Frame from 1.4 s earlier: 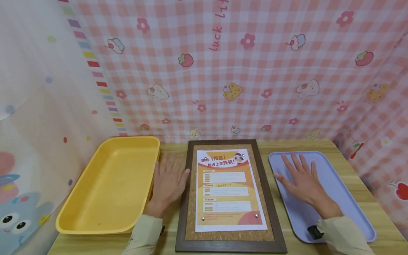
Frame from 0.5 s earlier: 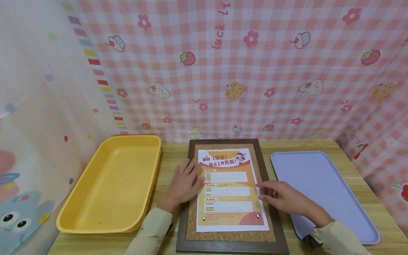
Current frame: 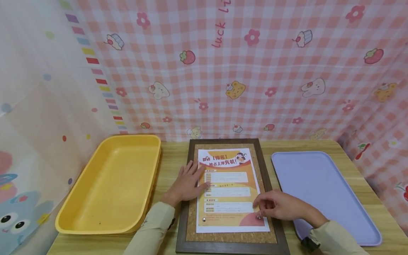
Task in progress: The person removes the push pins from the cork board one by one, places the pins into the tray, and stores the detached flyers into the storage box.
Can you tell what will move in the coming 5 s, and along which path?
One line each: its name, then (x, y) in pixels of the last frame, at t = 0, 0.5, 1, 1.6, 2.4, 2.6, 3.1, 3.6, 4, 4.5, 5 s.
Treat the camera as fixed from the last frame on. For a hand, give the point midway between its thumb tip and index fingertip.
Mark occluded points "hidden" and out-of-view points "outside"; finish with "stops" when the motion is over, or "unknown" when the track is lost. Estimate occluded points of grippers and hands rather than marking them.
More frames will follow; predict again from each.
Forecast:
right hand: (252, 207) (255, 210) (255, 211) (255, 213) (254, 213) (254, 213) (254, 213) (255, 213) (255, 213) (256, 215) (256, 211)

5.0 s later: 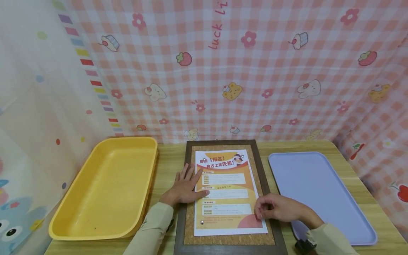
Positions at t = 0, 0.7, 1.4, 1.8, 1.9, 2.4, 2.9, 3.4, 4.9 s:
right hand: (254, 212) (265, 192) (278, 173) (282, 169) (282, 168) (283, 168) (282, 169) (281, 169) (265, 168)

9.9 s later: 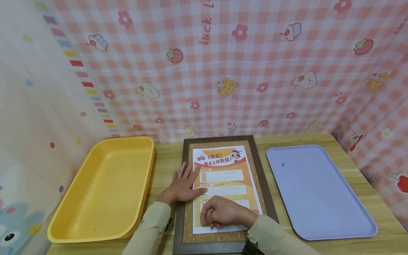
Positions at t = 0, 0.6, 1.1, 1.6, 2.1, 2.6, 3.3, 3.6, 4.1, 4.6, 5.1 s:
right hand: (201, 219) (201, 216) (201, 214) (207, 206) (218, 191) (237, 179) (258, 166) (264, 161) (273, 156) (277, 154) (278, 155)

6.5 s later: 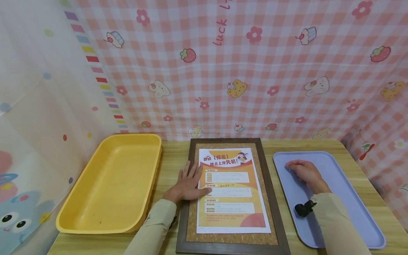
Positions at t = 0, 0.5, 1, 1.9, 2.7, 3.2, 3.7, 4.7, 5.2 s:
right hand: (280, 164) (281, 165) (280, 162) (270, 150) (248, 152) (245, 153) stops

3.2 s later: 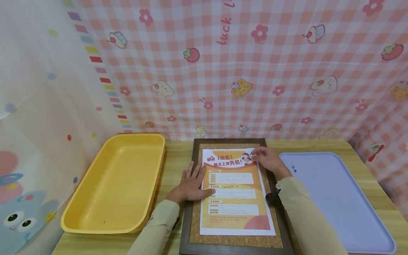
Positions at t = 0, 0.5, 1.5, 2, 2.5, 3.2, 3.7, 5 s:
right hand: (249, 154) (248, 153) (248, 153) (248, 154) (248, 154) (249, 152) (249, 152) (271, 155)

